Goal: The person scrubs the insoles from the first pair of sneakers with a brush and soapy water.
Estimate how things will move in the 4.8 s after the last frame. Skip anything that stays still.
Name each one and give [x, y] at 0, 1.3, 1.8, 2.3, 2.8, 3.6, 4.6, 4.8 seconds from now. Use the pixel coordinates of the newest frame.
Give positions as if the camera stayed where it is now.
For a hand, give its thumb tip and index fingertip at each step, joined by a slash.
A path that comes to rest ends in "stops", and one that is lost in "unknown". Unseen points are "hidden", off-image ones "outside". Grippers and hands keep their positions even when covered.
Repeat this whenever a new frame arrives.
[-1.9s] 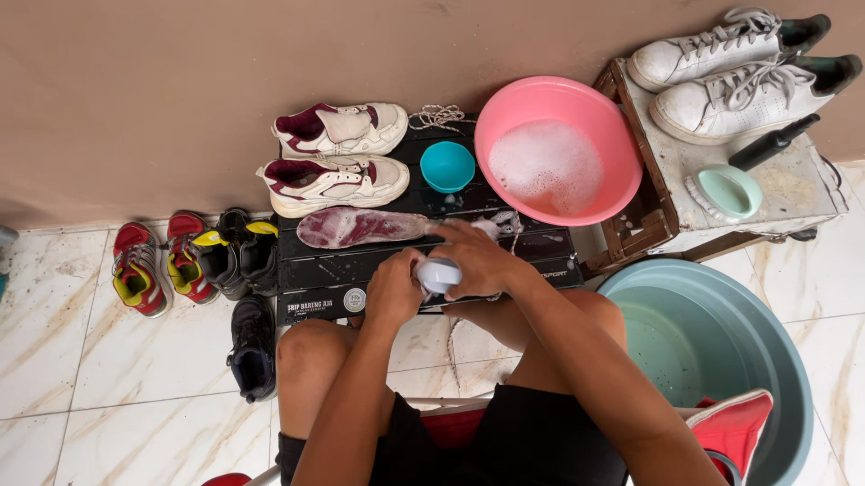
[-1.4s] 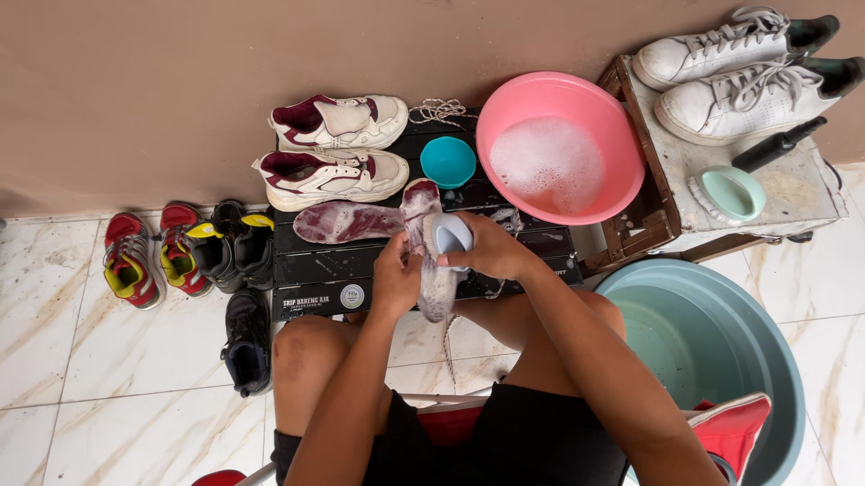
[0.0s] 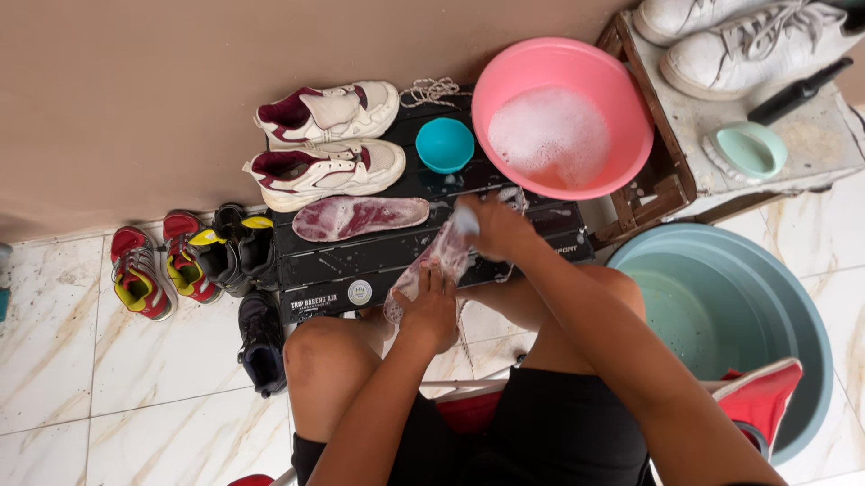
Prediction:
small pale blue scrub brush: [465, 221] [459, 232] [452, 249] [448, 262] [451, 246] [463, 224] [454, 246] [452, 247]
right hand: [467, 239]/[460, 203] [460, 248]/[451, 216] [451, 266]/[435, 236] [448, 280]/[428, 249] [453, 261]/[438, 228] [469, 243]/[459, 206] [458, 265]/[440, 230] [457, 265]/[445, 232]

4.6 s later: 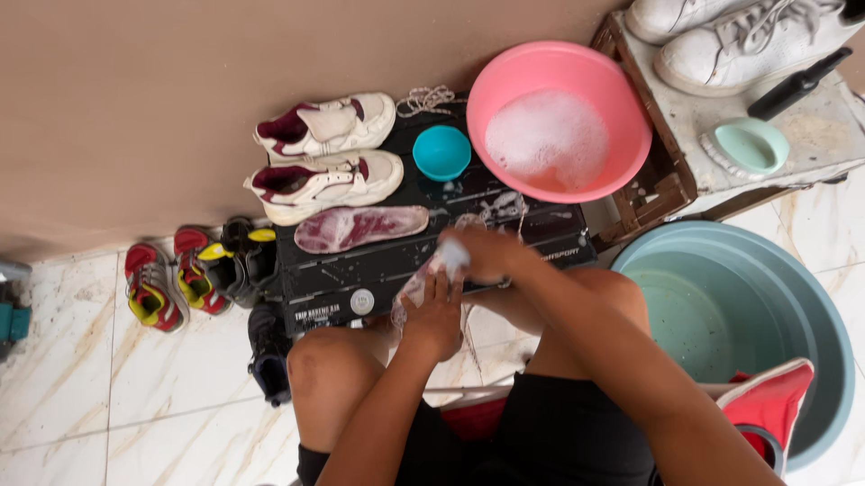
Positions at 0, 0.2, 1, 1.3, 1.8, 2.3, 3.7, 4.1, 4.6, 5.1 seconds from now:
small pale blue scrub brush: [454, 252] [452, 254] [466, 224] [459, 234] [466, 220] [457, 249] [473, 216] [480, 213] [461, 256] [475, 202]
soapy maroon insole with cream underside: [432, 273] [433, 272] [441, 264] [439, 266] [442, 264] [434, 271] [445, 261] [451, 256] [443, 256] [453, 239]
left hand: [456, 332]/[456, 280] [455, 330]/[457, 278] [460, 330]/[458, 281] [459, 329]/[456, 283] [460, 327]/[457, 280] [460, 328]/[457, 280] [460, 326]/[459, 281] [458, 321]/[459, 278] [436, 320]/[453, 276] [432, 291]/[451, 254]
right hand: [459, 271]/[440, 237] [458, 272]/[446, 239] [472, 242]/[457, 207] [470, 248]/[449, 217] [474, 236]/[459, 201] [454, 268]/[438, 235] [473, 236]/[469, 194] [479, 230]/[485, 185] [459, 275]/[441, 247] [466, 214]/[468, 170]

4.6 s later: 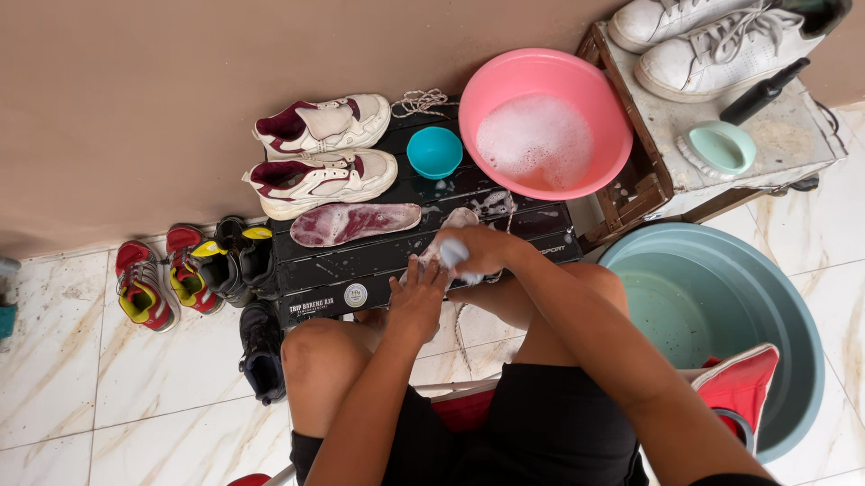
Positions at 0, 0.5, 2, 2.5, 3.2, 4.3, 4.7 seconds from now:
small pale blue scrub brush: [453, 251] [467, 199] [446, 242] [468, 203] [455, 213] [477, 208] [472, 201]
soapy maroon insole with cream underside: [435, 252] [445, 234] [439, 247] [449, 240] [453, 226] [452, 229] [405, 229]
left hand: [426, 314]/[444, 272] [423, 285]/[443, 249] [441, 327]/[430, 285] [453, 334]/[440, 291] [460, 338]/[450, 291] [448, 285]/[451, 276] [364, 244]/[369, 232]
right hand: [450, 270]/[434, 242] [458, 210]/[461, 168] [447, 261]/[438, 224] [463, 219]/[459, 183] [453, 227]/[446, 190] [472, 226]/[477, 188] [462, 211]/[474, 172]

